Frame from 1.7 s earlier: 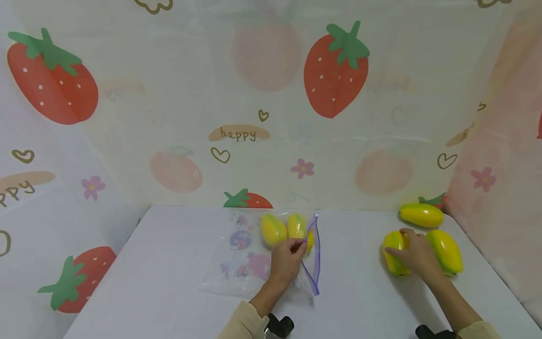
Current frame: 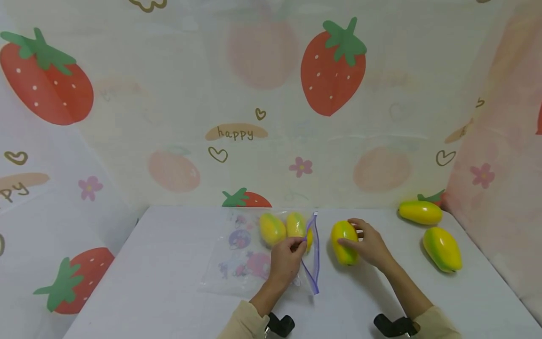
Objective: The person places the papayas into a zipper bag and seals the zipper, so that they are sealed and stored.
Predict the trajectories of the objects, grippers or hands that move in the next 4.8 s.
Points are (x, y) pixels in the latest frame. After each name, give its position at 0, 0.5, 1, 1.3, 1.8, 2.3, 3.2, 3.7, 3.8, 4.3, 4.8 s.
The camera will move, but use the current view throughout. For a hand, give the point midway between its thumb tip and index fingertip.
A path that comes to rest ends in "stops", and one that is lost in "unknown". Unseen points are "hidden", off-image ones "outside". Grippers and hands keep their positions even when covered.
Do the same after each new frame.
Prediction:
yellow-green papaya: (345, 243) (330, 244) (321, 244) (318, 243) (314, 245) (307, 239) (301, 236) (297, 235) stops
yellow-green papaya: (273, 229) (273, 229) (264, 230) (262, 229) (257, 229) (255, 228) (250, 228) (245, 228) stops
yellow-green papaya: (298, 231) (298, 231) (291, 231) (288, 230) (284, 231) (280, 231) (276, 231) (271, 231) stops
right hand: (335, 226) (321, 226) (312, 227) (311, 227) (307, 230) (306, 226) (304, 231) (303, 230) (304, 229) (315, 229) (335, 227)

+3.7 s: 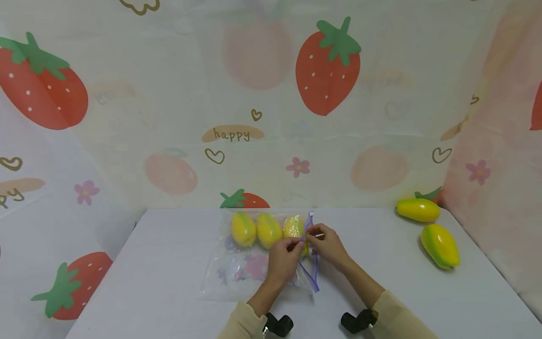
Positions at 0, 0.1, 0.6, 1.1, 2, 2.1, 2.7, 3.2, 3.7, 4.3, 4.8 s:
right hand: (301, 230) (302, 229) (313, 229) (333, 227) (371, 214) (375, 214) (404, 215) (424, 220) (430, 228) (428, 233) (429, 234)

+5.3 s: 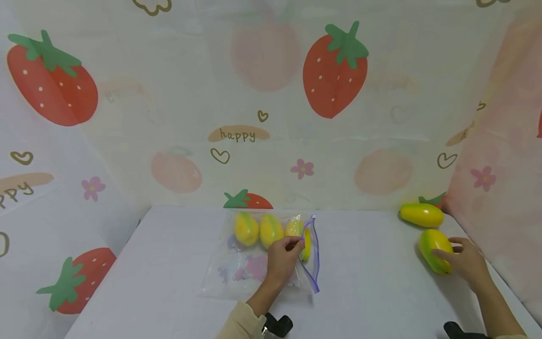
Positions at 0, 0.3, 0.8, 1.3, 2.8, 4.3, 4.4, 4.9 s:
yellow-green papaya: (437, 251) (428, 246) (413, 239) (392, 238) (333, 254) (310, 270) (309, 270) (290, 271)
right hand: (427, 238) (421, 233) (406, 228) (384, 228) (326, 242) (309, 257) (312, 258) (303, 260)

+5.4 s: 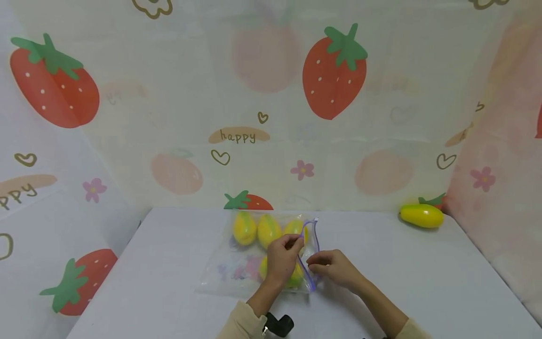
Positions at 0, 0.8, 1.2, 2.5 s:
right hand: (303, 258) (327, 238) (340, 233) (387, 205)

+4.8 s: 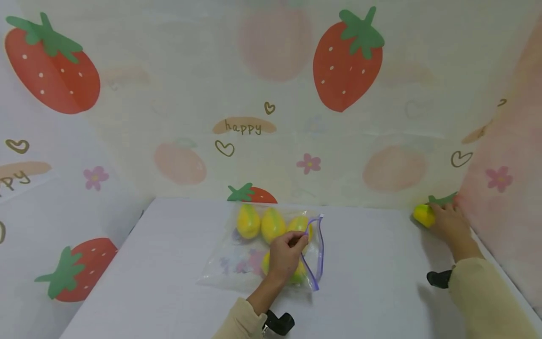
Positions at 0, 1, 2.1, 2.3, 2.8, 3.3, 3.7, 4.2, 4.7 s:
yellow-green papaya: (285, 266) (285, 266) (285, 266) (285, 266) (285, 266) (285, 266) (285, 266) (278, 266) (268, 264)
yellow-green papaya: (432, 217) (428, 227) (396, 239) (389, 242) (366, 247) (349, 255) (339, 262) (324, 266) (314, 266)
right hand: (417, 211) (412, 224) (383, 232) (375, 234) (355, 239) (338, 247) (328, 253) (316, 257) (310, 257)

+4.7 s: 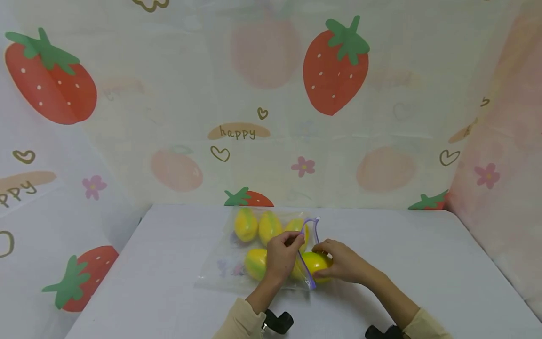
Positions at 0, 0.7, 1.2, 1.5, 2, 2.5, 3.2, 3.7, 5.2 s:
yellow-green papaya: (265, 266) (257, 263) (254, 262) (250, 259) stops
yellow-green papaya: (310, 266) (304, 268) (299, 271) (292, 271) stops
right hand: (306, 257) (308, 257) (306, 257) (301, 259) (303, 258) (307, 252) (314, 241) (318, 231) (310, 218)

